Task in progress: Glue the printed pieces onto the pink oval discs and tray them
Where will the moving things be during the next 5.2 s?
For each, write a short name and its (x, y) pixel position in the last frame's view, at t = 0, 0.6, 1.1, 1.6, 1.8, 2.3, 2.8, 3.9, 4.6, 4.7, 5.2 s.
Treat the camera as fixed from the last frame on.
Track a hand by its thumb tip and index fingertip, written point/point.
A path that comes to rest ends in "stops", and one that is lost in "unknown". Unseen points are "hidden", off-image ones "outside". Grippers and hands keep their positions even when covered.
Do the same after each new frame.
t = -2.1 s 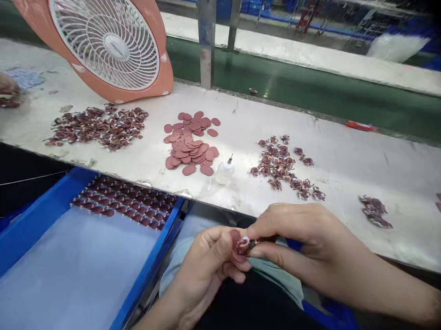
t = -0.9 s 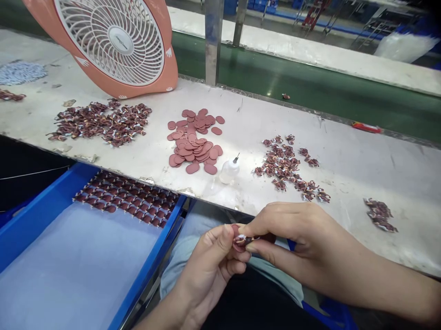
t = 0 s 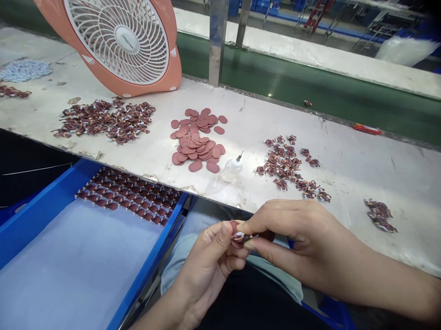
pink oval disc: (236, 234) (228, 244) (215, 243) (205, 223) (205, 208) (198, 220) (201, 227) (203, 236) (206, 237) (206, 235) (204, 203)
small brown printed figure: (241, 237) (235, 247) (223, 240) (215, 226) (213, 217) (209, 221) (207, 228) (216, 235) (213, 239) (212, 239) (208, 214)
left hand: (235, 224)/(241, 233) (226, 232)/(236, 242) (213, 226)/(225, 239) (196, 210)/(226, 227) (186, 208)/(212, 204) (194, 212)/(220, 209) (200, 222)/(217, 222) (198, 229)/(217, 224) (205, 228)/(217, 228) (205, 229)/(217, 227) (193, 218)/(197, 215)
right hand: (250, 240)/(239, 245) (243, 252)/(236, 262) (237, 244)/(222, 235) (218, 231)/(209, 227) (220, 219)/(208, 212) (209, 226)/(199, 218) (216, 230)/(200, 224) (222, 243)/(209, 215) (220, 243)/(213, 245) (220, 243)/(211, 242) (220, 219)/(206, 212)

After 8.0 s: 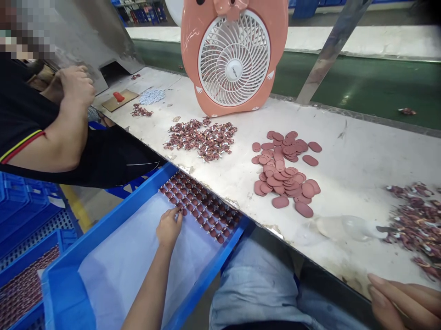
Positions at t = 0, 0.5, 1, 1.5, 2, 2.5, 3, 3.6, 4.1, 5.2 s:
pink oval disc: hidden hidden hidden (295, 236) outside (340, 314) (343, 307) outside outside outside
clear glue bottle with needle tip: (347, 228) (347, 228) (347, 228) (347, 228) (347, 228) (347, 228) outside hidden hidden hidden
small brown printed figure: (407, 112) (407, 112) outside hidden hidden hidden hidden hidden hidden hidden

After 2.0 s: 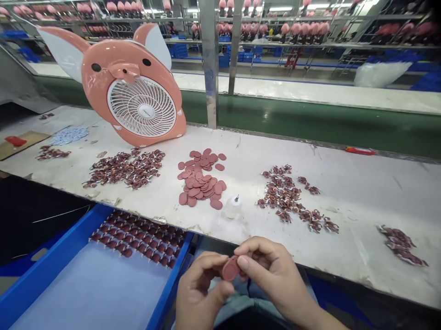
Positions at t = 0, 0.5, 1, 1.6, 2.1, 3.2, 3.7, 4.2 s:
pink oval disc: (231, 269) (210, 269) (208, 263) (228, 279) stops
clear glue bottle with needle tip: (233, 207) (233, 207) (269, 241) (329, 285) (313, 304) hidden hidden (316, 302)
left hand: (232, 283)/(229, 265) (215, 276)/(209, 255) (201, 265)/(209, 246) (223, 284)/(228, 261) stops
right hand: (236, 256)/(233, 257) (240, 229)/(247, 213) (265, 252)/(270, 224) (347, 291)/(305, 258) (313, 318)/(293, 273) unknown

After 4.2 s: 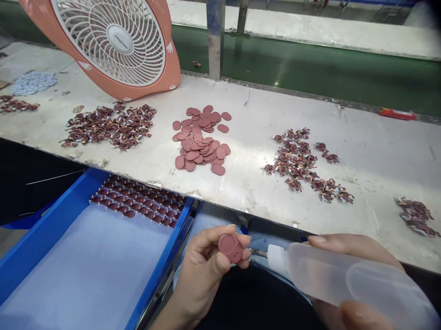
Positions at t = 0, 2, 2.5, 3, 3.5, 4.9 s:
pink oval disc: (230, 247) hidden (263, 233) (260, 258) (260, 259) (254, 253)
small brown printed figure: hidden (360, 197) (334, 220) (284, 255) (271, 258) (263, 257)
clear glue bottle with needle tip: (348, 282) (252, 182) stops
right hand: (348, 303)/(319, 243) (347, 191)/(351, 192) (342, 215)/(319, 217) (285, 264)/(280, 251) (274, 270)/(271, 260) (270, 262)/(263, 270)

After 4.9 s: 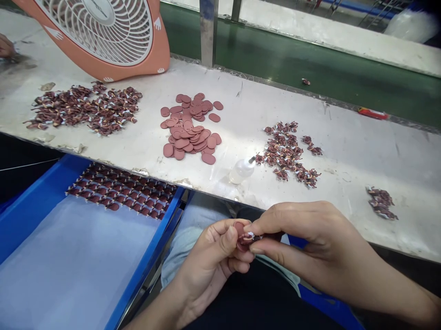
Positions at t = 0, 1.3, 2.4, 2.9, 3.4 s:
pink oval disc: (240, 236) (239, 228) hidden (187, 202) (205, 247)
small brown printed figure: (249, 237) (249, 232) hidden (194, 211) (219, 260)
small brown printed figure: (305, 82) (305, 82) hidden (327, 129) (327, 129)

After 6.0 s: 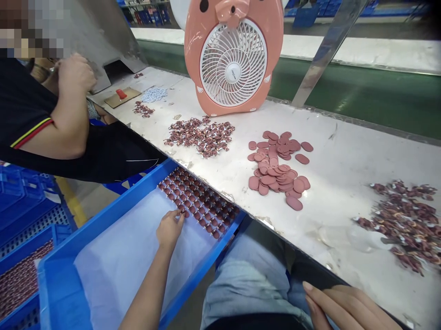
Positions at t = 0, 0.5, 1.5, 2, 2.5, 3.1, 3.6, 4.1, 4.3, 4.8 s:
clear glue bottle with needle tip: (351, 238) (351, 238) (400, 302) (424, 329) outside hidden hidden hidden hidden hidden
pink oval disc: hidden hidden (333, 289) (327, 295) (356, 316) (360, 325) outside stops
left hand: (185, 216)/(181, 212) (185, 205)/(179, 198) (332, 290)/(336, 278) (332, 299)/(318, 271) (361, 320)/(346, 288) outside/(356, 306) outside/(359, 308) stops

